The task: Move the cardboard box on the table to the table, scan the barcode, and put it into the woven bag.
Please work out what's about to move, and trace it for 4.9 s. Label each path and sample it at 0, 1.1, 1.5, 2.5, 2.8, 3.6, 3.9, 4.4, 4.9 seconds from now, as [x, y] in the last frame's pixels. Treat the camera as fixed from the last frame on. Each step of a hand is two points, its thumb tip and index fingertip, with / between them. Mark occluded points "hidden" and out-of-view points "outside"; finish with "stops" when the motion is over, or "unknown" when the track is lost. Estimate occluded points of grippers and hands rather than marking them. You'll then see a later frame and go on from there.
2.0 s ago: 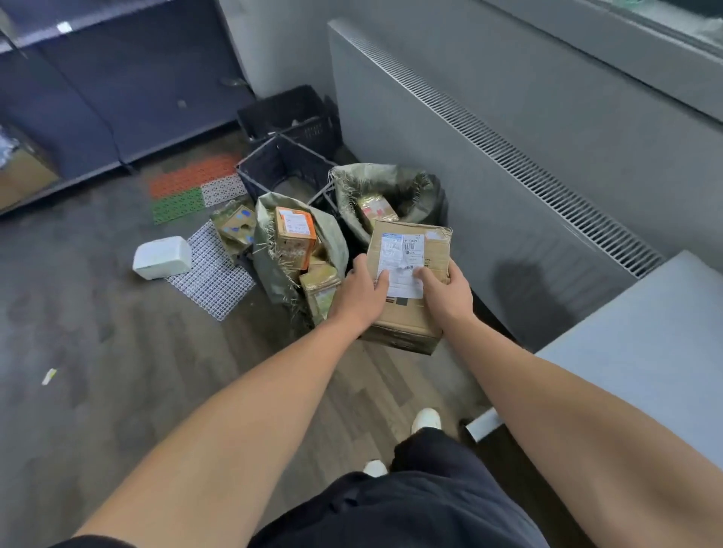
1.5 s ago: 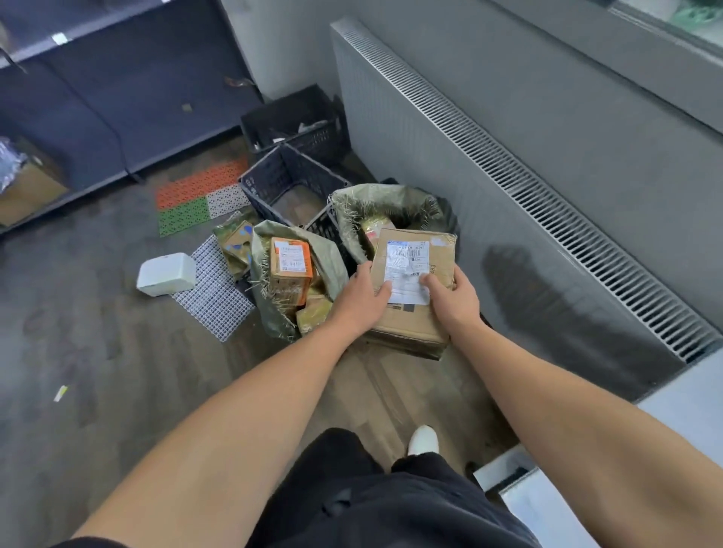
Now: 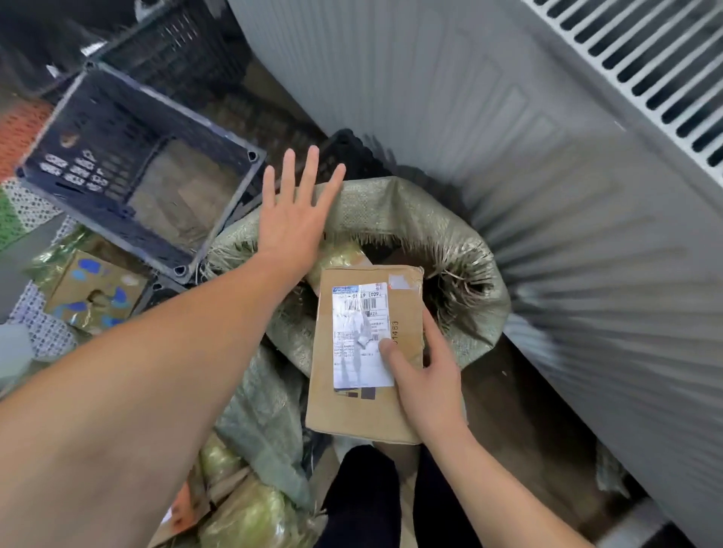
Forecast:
brown cardboard box with white label: [366, 350] [369, 245] [369, 245] hidden hidden hidden hidden hidden hidden
gray-green woven bag: [373, 258] [373, 258] [365, 262] [345, 215] stops
left hand: [314, 240]/[330, 162] [363, 302]/[363, 264] [376, 343]/[367, 309] unknown
right hand: [386, 344]/[412, 300] [394, 310]/[425, 262] [391, 332]/[419, 283] unknown

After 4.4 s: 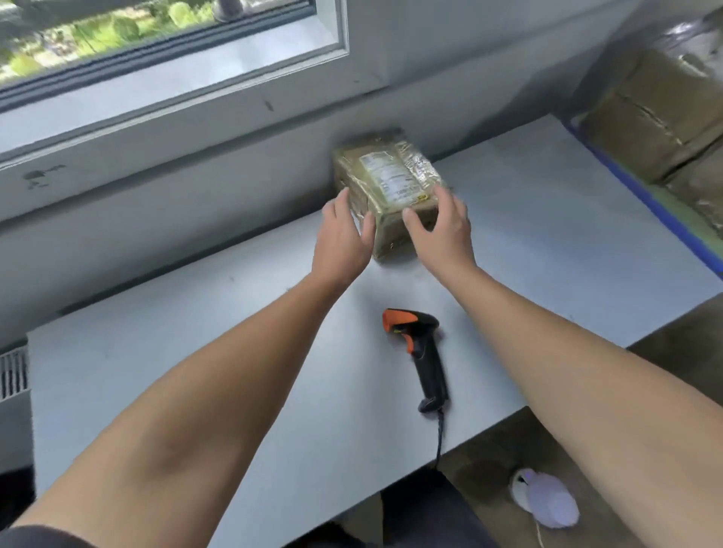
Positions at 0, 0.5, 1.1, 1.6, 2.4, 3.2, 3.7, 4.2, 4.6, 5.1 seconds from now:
cardboard box wrapped in shiny tape: [390, 190] [374, 193] [290, 290] [258, 380] [252, 396] stops
black and orange barcode scanner: [420, 350] [420, 350] [420, 350] [420, 350] [420, 350] [344, 364] [279, 437] [281, 475] [358, 410] [434, 381]
left hand: [369, 211]/[343, 188] [372, 207]/[344, 177] [265, 340]/[241, 299] [230, 452]/[199, 403] [406, 388]/[393, 357] [303, 387]/[291, 354] [169, 460]/[160, 433] [174, 462]/[166, 431] [278, 417]/[266, 378] [404, 391]/[396, 355]
right hand: [407, 212]/[431, 189] [393, 197]/[404, 172] [292, 320]/[314, 285] [261, 428]/[286, 381] [431, 364]/[448, 342] [332, 382]/[342, 357] [272, 441]/[282, 439] [276, 466]/[284, 469] [347, 395]/[369, 374] [425, 370]/[440, 361]

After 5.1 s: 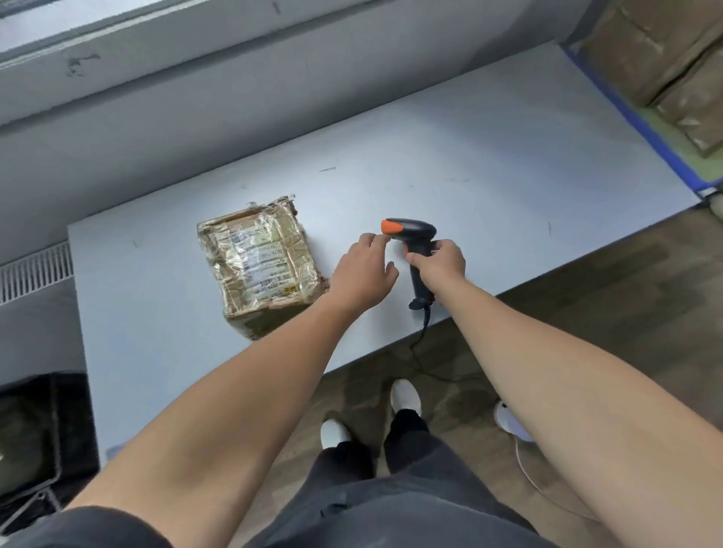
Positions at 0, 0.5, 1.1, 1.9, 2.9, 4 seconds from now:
cardboard box wrapped in shiny tape: [260, 267] [260, 267] [267, 262] outside outside outside
left hand: [389, 260]/[385, 235] [383, 234]/[382, 214] [247, 274]/[201, 257] outside outside outside
right hand: [410, 251]/[424, 248] [416, 199]/[436, 182] [277, 261]/[291, 238] outside outside outside

